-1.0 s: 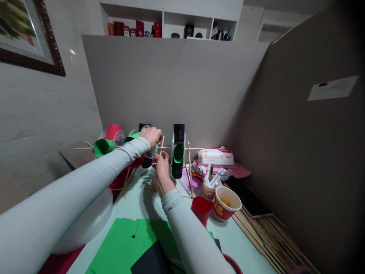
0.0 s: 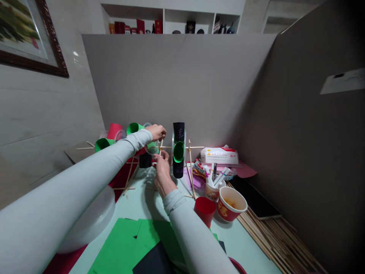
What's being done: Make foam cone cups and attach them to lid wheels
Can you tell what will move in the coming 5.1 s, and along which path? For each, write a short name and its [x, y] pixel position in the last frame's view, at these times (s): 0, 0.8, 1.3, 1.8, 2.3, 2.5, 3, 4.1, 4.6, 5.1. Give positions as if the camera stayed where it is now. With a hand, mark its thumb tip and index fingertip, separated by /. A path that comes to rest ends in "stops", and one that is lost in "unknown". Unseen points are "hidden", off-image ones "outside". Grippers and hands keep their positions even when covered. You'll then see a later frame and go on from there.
lid wheel with green, red and brown foam cups: [109, 142] [109, 142] [109, 142] [109, 142] [109, 142] [109, 142] [109, 142] [116, 154] [120, 154] [121, 155]
bamboo skewer stand: [124, 177] [124, 177] [124, 177] [124, 177] [124, 177] [124, 177] [124, 177] [115, 172] [118, 171] [118, 172]
left hand: [166, 140]/[164, 139] [168, 141]/[164, 140] [169, 143]/[166, 142] [167, 144]/[164, 144] [167, 147]/[166, 145] [168, 146]/[167, 144] [151, 125]/[157, 118] [92, 152]/[102, 147] [100, 153]/[106, 153] [104, 155]/[111, 153]

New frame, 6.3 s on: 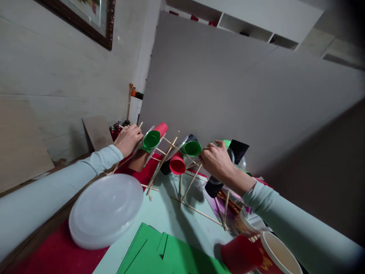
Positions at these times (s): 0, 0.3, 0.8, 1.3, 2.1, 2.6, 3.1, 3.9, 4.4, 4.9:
lid wheel with green, red and black foam cups: [183, 155] [183, 156] [183, 154] [182, 155] [181, 154] [176, 149] [170, 145] [174, 148] [187, 135] [218, 121]
lid wheel with green, red and brown foam cups: [150, 145] [150, 144] [148, 145] [147, 145] [146, 145] [145, 141] [144, 141] [147, 142] [146, 140] [143, 139]
left hand: [141, 138]/[141, 141] [140, 137]/[141, 142] [141, 140]/[139, 139] [138, 139]/[137, 139] [138, 140]/[137, 139] [137, 140]/[135, 138] [132, 138]/[132, 138] stops
right hand: [202, 155]/[204, 162] [200, 158]/[202, 163] [199, 173]/[189, 173] [194, 183]/[186, 171] [179, 161]/[181, 158] [181, 154]/[183, 151] [185, 158]/[183, 144] [192, 150]/[188, 146] [207, 138]/[201, 140] [222, 129]/[224, 132]

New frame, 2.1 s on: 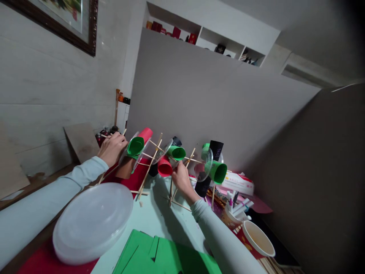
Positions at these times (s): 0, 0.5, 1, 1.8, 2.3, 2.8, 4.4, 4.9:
lid wheel with green, red and black foam cups: [171, 158] [165, 153] [159, 149] [162, 152] [175, 139] [200, 126] [199, 273] [178, 268]
right hand: [168, 164]/[170, 161] [169, 158]/[171, 155] [173, 161]/[170, 148] [178, 153]/[175, 150] [191, 142]/[187, 143] [203, 132]/[205, 135] outside unknown

